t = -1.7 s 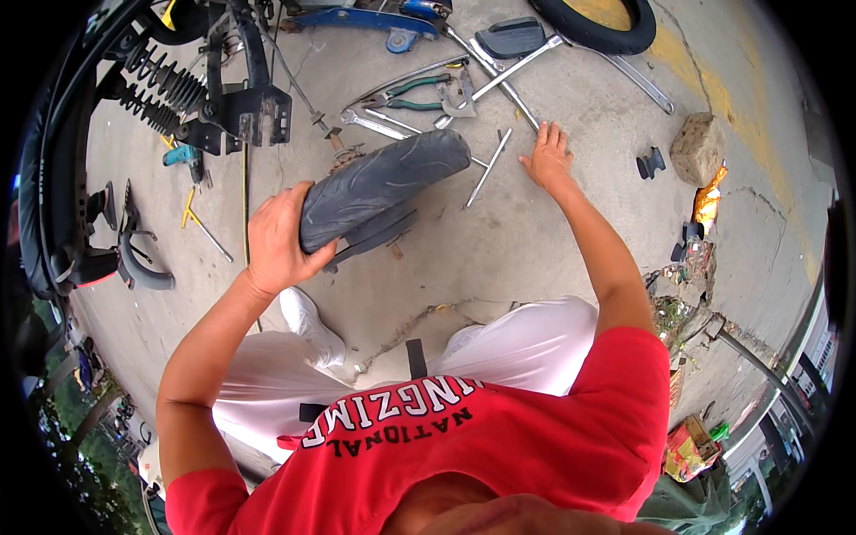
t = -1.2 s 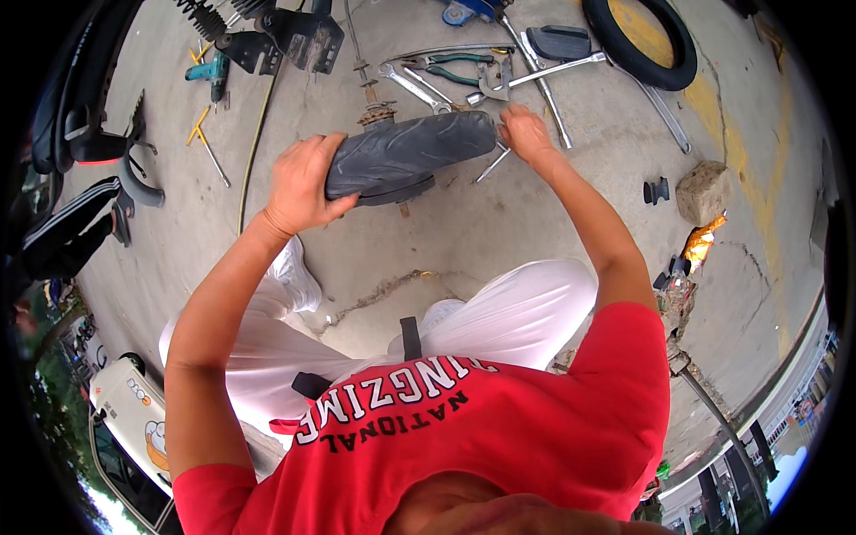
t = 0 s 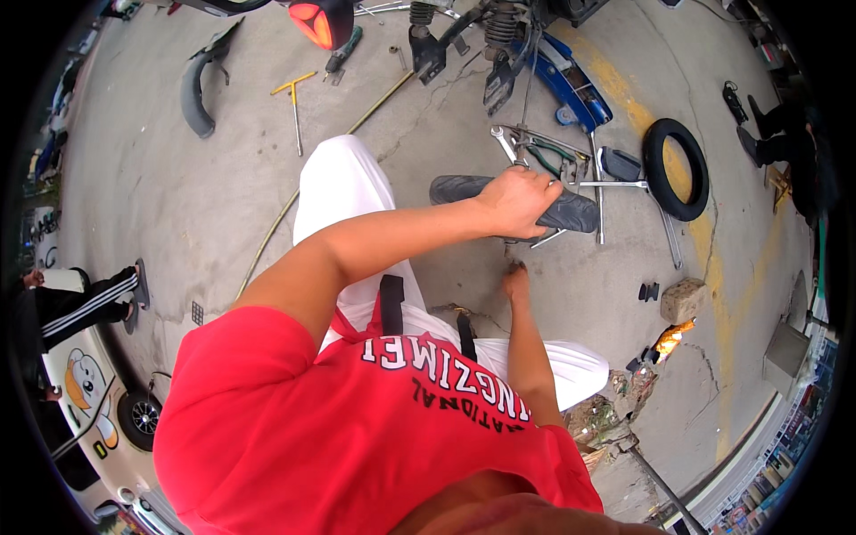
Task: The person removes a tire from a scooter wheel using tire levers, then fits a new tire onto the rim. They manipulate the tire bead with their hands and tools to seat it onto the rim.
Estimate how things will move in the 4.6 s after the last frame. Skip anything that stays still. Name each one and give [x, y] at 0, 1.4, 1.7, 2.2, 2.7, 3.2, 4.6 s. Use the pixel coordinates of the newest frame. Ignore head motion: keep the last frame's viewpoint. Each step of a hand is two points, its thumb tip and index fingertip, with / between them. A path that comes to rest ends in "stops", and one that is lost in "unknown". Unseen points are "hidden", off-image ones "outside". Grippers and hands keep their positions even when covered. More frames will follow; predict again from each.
scooter wheel with worn black tire: [515, 210] [525, 207] [526, 213] [529, 210] [521, 206] [509, 200] [518, 191]
silver T-handle socket wrench: [546, 238] [631, 230] [665, 240] [656, 154] [505, 69] [337, 50] [378, 9]
left hand: [541, 226]/[554, 190] [517, 171]/[510, 113] [527, 174]/[536, 123] [529, 150]/[518, 151] [413, 131]/[389, 140] [313, 78]/[308, 91] [349, 15]/[346, 19]
right hand: [510, 275]/[513, 265] [619, 241]/[622, 237] [651, 223]/[653, 214] [675, 212]/[661, 184] [535, 215]/[557, 184] [551, 234]/[557, 185] [557, 233]/[565, 198]

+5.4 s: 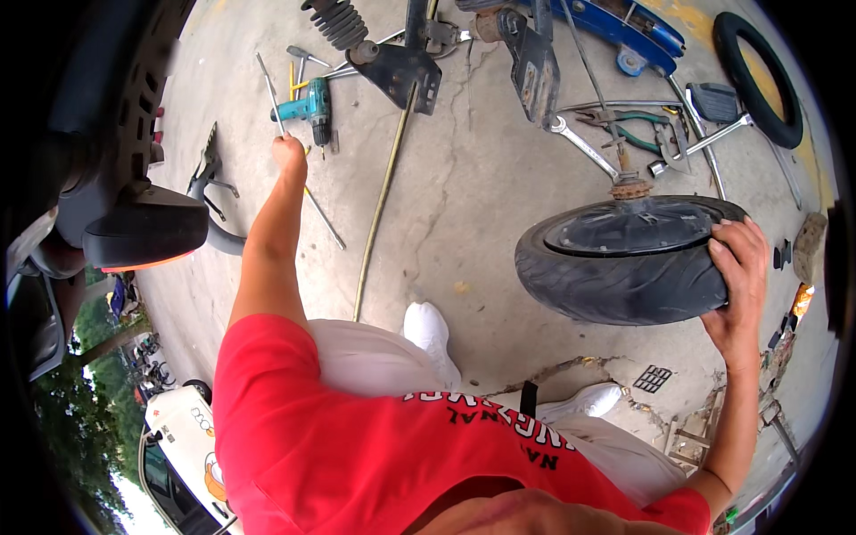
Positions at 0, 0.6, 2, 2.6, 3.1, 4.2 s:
scooter wheel with worn black tire: [631, 257] [635, 256] [647, 248] [630, 254] [646, 243] [643, 210]
silver T-handle socket wrench: [273, 98] [329, 99] hidden [310, 106] stops
wide flat steel tire lever: hidden hidden hidden [348, 187] [642, 183] [766, 317]
left hand: [294, 125]/[297, 133] [320, 150]/[319, 157] [375, 43]/[371, 35] [352, 192]/[339, 204] [645, 223]/[615, 232] [654, 178]/[659, 102]
right hand: [701, 282]/[716, 243] [702, 299]/[716, 253] [687, 298]/[693, 260] [692, 262]/[702, 205] [691, 228]/[718, 167] [755, 320]/[750, 297]

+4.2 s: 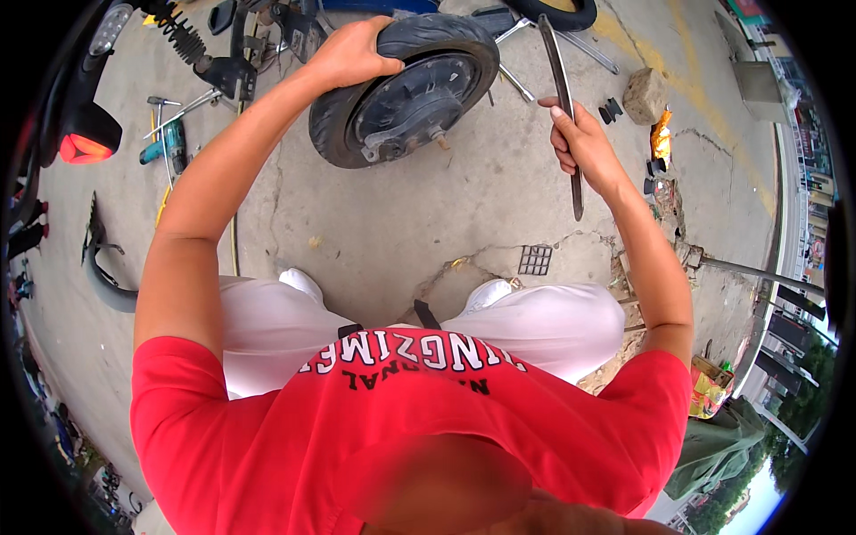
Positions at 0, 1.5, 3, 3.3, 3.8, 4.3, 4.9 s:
wide flat steel tire lever: [566, 110] [522, 61] hidden [557, 12] hidden hidden hidden
left hand: [396, 63]/[389, 20] [407, 38]/[406, 9] [411, 34]/[416, 11] [408, 31]/[413, 7] [422, 32]/[428, 10] [419, 35]/[420, 12] [437, 41]/[434, 18]
right hand: [553, 114]/[542, 107] [549, 82]/[549, 86] outside [588, 13]/[581, 23] [611, 14]/[606, 23] [586, 12]/[577, 20] [579, 45]/[574, 55]

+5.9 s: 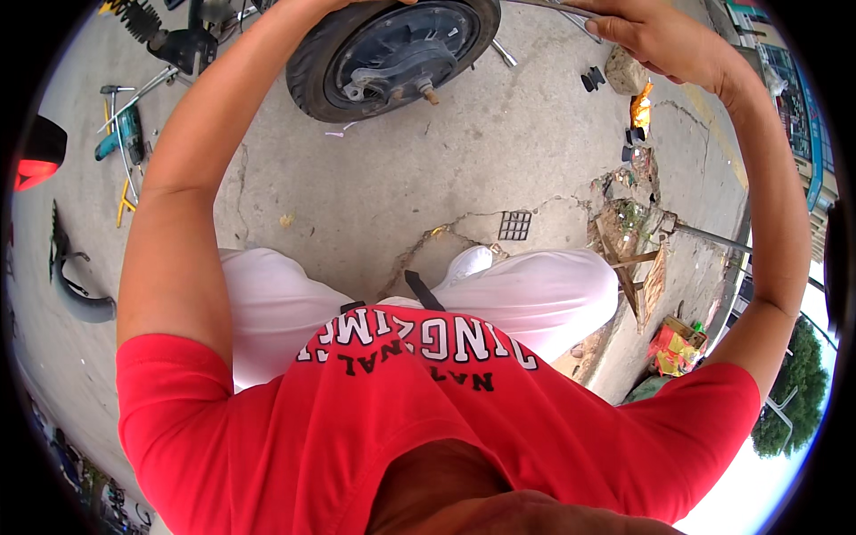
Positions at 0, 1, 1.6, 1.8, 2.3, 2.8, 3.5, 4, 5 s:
scooter wheel with worn black tire: [393, 48] [393, 60] [399, 46] [403, 45] [410, 46] [398, 51] [390, 43] [388, 42] [340, 90]
wide flat steel tire lever: [562, 8] [535, 86] [538, 42] [543, 38] [542, 48] [439, 75] [438, 87] [400, 83] [318, 147]
left hand: outside [398, 17]/outside [313, 78]/[291, 23] [326, 63]/[314, 17] [342, 61]/[312, 11] [343, 46]/[299, 11] [315, 84]/[256, 88] [411, 119]/[388, 126] [358, 145]/[348, 155]
right hand: [597, 25]/[581, 18] [556, 122]/[549, 97] [594, 83]/[576, 72] [601, 81]/[583, 71] [566, 86]/[558, 102] [424, 116]/[427, 126] [429, 145]/[432, 155] [390, 152]/[392, 162] [437, 16]/[438, 18]

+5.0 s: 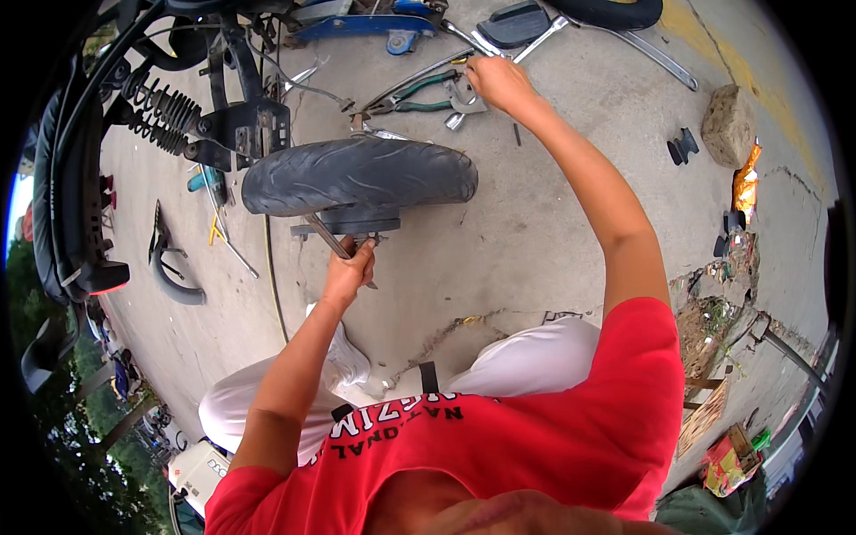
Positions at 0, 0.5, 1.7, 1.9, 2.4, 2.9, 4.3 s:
scooter wheel with worn black tire: [358, 185] [369, 170] [371, 158] [367, 167] [347, 169] [350, 173] [340, 170]
wide flat steel tire lever: [334, 245] [357, 235] [364, 200] [350, 218] [328, 223] [331, 236] [344, 229]
slim steel tire lever: [415, 76] [402, 77] [444, 248] [458, 251] stops
left hand: [374, 243]/[365, 251] [388, 233]/[379, 252] [397, 209]/[385, 226] [384, 224]/[371, 240] [364, 223]/[354, 240] [361, 223]/[354, 244] [382, 229]/[375, 245]
right hand: [472, 76]/[477, 78] [436, 56]/[429, 51] [488, 244]/[495, 216] [460, 182]/[480, 123] [427, 167]/[426, 104] [429, 176]/[437, 118] [355, 141]/[354, 82]

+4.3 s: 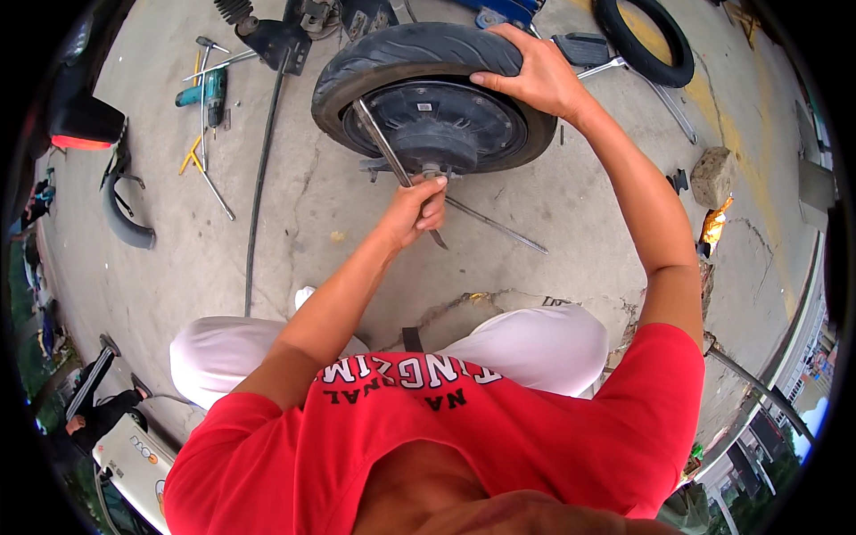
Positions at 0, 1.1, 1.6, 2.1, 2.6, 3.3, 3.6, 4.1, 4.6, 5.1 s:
wide flat steel tire lever: [399, 170] [390, 178] [390, 182] [388, 176] [400, 169] [427, 154] [428, 154] [425, 158] [427, 158] [412, 164]
slim steel tire lever: [495, 223] [495, 223] [495, 223] [495, 223] [495, 223] [589, 169] [584, 136] [557, 140] [493, 164] [497, 129]
left hand: [443, 179]/[431, 194] [418, 177]/[416, 194] [411, 161]/[425, 179] [399, 151]/[424, 176] [435, 153]/[433, 176] [468, 157]/[455, 177] [468, 159]/[456, 178] [467, 163]/[451, 184] [466, 161]/[460, 180] [450, 164]/[447, 174]
right hand: [478, 81]/[489, 32] [503, 124]/[518, 89] [498, 103]/[508, 77] [499, 100]/[506, 73] [502, 201]/[511, 191] [643, 222]/[643, 207] [638, 174]/[627, 144] [590, 168]/[584, 152] [481, 194]/[485, 202] [490, 163]/[503, 166]

